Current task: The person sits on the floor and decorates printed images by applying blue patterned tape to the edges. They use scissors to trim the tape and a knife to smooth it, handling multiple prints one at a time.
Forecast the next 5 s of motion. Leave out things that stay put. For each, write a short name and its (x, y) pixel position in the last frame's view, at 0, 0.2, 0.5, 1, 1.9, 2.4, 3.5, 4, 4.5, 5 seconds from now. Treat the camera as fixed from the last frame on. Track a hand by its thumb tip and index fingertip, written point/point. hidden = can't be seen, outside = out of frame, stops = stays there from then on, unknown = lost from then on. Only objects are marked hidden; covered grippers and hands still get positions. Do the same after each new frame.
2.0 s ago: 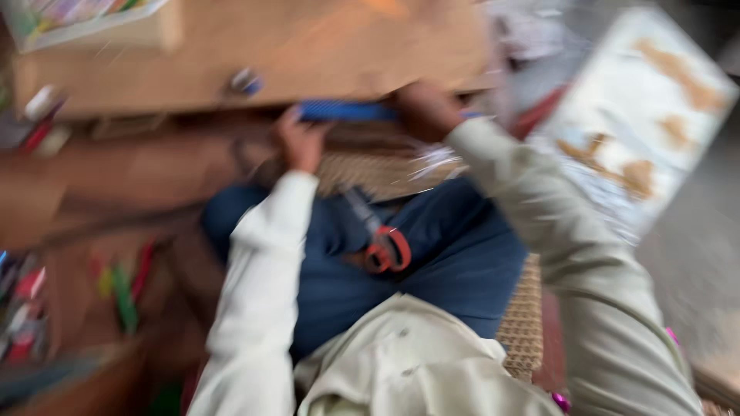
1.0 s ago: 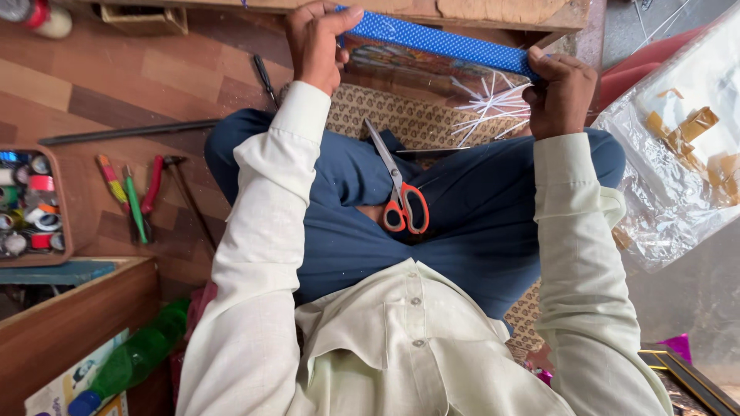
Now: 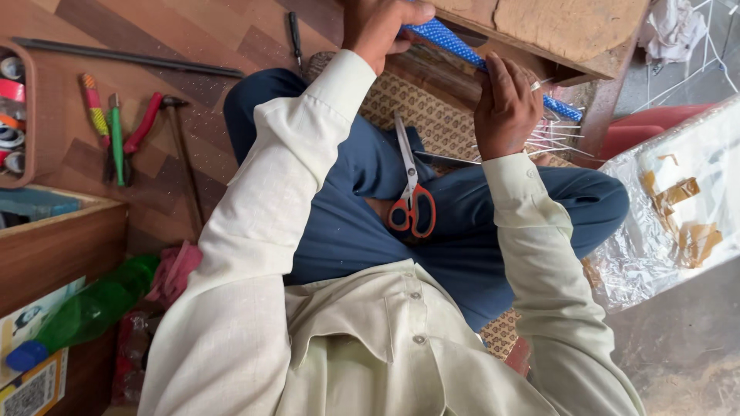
deity print board with blue taped edges: (462, 62) (469, 62) (469, 60) (484, 56) (499, 31) (510, 54) (458, 53) (465, 43) (457, 49) (488, 66)
left hand: (424, 14)/(415, 6) (429, 14)/(423, 11) (424, 10)/(415, 4) (467, 50)/(479, 43) outside (562, 17)/outside (566, 51)/(581, 33) (545, 33)/outside (538, 39)/outside (532, 7)/outside
right hand: (482, 68)/(490, 54) (489, 71)/(495, 63) (480, 65)/(489, 56) (481, 58)/(487, 50) (586, 63)/(587, 57) (601, 32)/(594, 15) (585, 58)/(585, 32) (563, 45)/(558, 29) (598, 18)/(568, 3) (520, 28)/(525, 2)

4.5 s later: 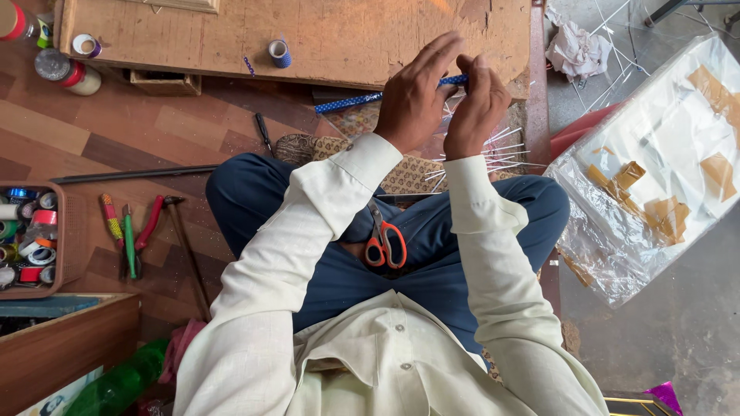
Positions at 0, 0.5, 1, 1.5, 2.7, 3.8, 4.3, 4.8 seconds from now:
deity print board with blue taped edges: (384, 106) (407, 112) (353, 92) (405, 63) (384, 58) (389, 77) stops
roll of blue dotted tape: (279, 53) (279, 53) (279, 53) (279, 53) (279, 53) (383, 148) (382, 138) hidden
left hand: (448, 85)/(458, 35) (425, 64)/(421, 53) (345, 24)/(343, 10) outside/(304, 18) (326, 77)/(322, 87) (382, 156)/(383, 146) (395, 152)/(379, 150) (331, 137)/(303, 144)
right hand: (486, 59)/(465, 55) (425, 80)/(423, 62) (426, 120)/(429, 118) (488, 112)/(468, 116) (426, 103)/(416, 102) (403, 141)/(399, 137) (406, 127)/(407, 131) (468, 105)/(465, 113)

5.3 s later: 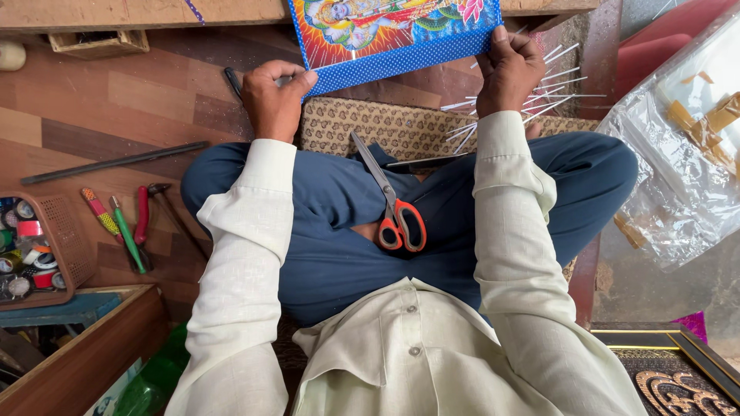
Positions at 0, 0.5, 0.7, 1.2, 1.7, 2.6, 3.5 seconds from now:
deity print board with blue taped edges: (393, 23) (395, 27) (392, 31) (396, 31) (395, 25) (394, 6) outside
left hand: (312, 75)/(304, 77) (313, 74)/(303, 75) (316, 71)/(303, 68) (317, 67)/(307, 68) (311, 69)/(306, 72) (322, 55)/(325, 63) (337, 53)/(338, 49)
right hand: (506, 21)/(502, 33) (506, 17)/(504, 27) (505, 13)/(507, 30) (507, 14)/(512, 35) (495, 20)/(516, 12) (327, 49)/(366, 41) (395, 234)/(407, 211)

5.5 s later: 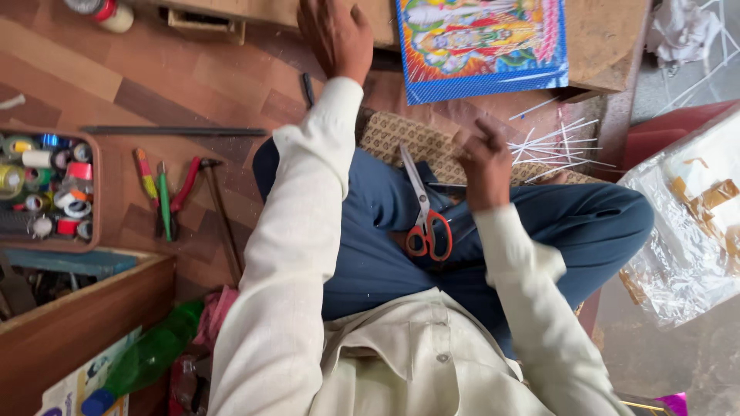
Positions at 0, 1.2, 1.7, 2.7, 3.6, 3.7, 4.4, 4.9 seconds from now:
deity print board with blue taped edges: (482, 39) (439, 83) (462, 88) (459, 83) (444, 84) (460, 85) (466, 87) (458, 85)
left hand: outside (405, 65)/(394, 42) (390, 41)/(389, 44) (395, 32)/(381, 53) (375, 24)/(369, 42) (431, 64)/(430, 59) (447, 73)/(461, 69) (393, 51)/(384, 32)
right hand: (461, 136)/(466, 118) (484, 88)/(483, 66) (546, 108)/(548, 95) (517, 83)/(561, 50) (472, 63)/(489, 72) (475, 62)/(488, 71) (482, 87)/(482, 75) (544, 90)/(551, 85)

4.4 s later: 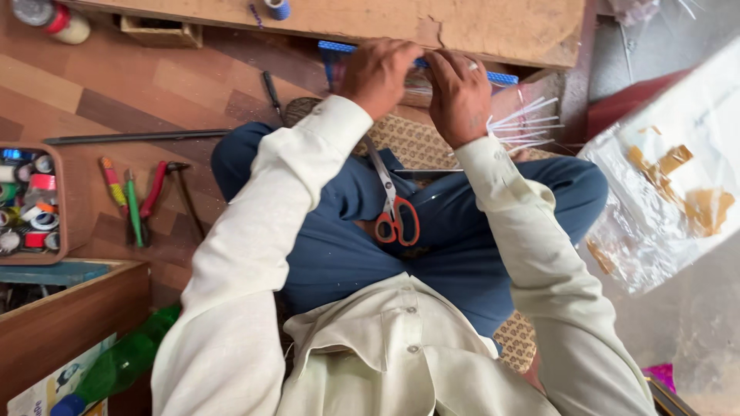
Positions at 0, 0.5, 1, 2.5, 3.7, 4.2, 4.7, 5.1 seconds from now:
deity print board with blue taped edges: (419, 72) (412, 71) (418, 70) (416, 56) outside outside outside outside
left hand: (399, 60)/(413, 54) (344, 41)/(334, 23) (341, 25)/(327, 3) outside outside unknown
right hand: (433, 70)/(432, 59) (495, 70)/(502, 64) (473, 70)/(488, 55) (496, 69)/(490, 73) outside unknown

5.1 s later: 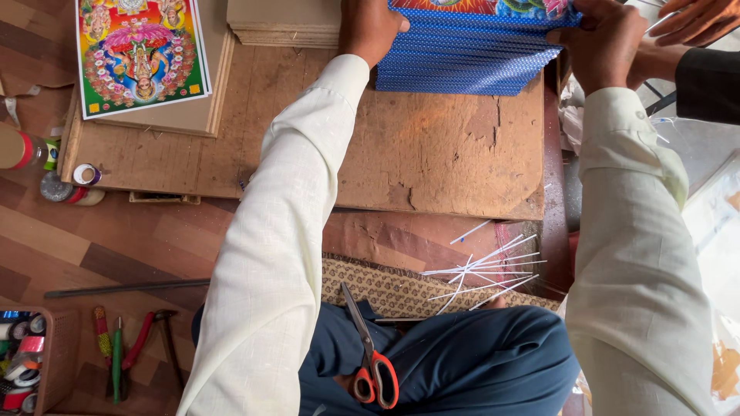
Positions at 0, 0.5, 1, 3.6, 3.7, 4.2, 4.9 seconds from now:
orange-handled scissors: (371, 354) (371, 354) (372, 363) hidden hidden (340, 191) (340, 191)
bunch of white paper strips: (483, 269) (483, 269) (507, 276) (463, 274) (469, 272) (489, 274) (498, 287)
left hand: (414, 11)/outside (397, 209)/(398, 183) (372, 349)/(381, 343) (425, 235)/(421, 234) (443, 302)/(440, 277) (452, 329)/(453, 312) (525, 324)/(526, 287)
right hand: (545, 27)/outside (486, 157)/(490, 145) (448, 296)/(450, 285) (471, 276)/(454, 237) (470, 272)/(461, 245) (510, 240)/(510, 237) (524, 282)/(538, 275)

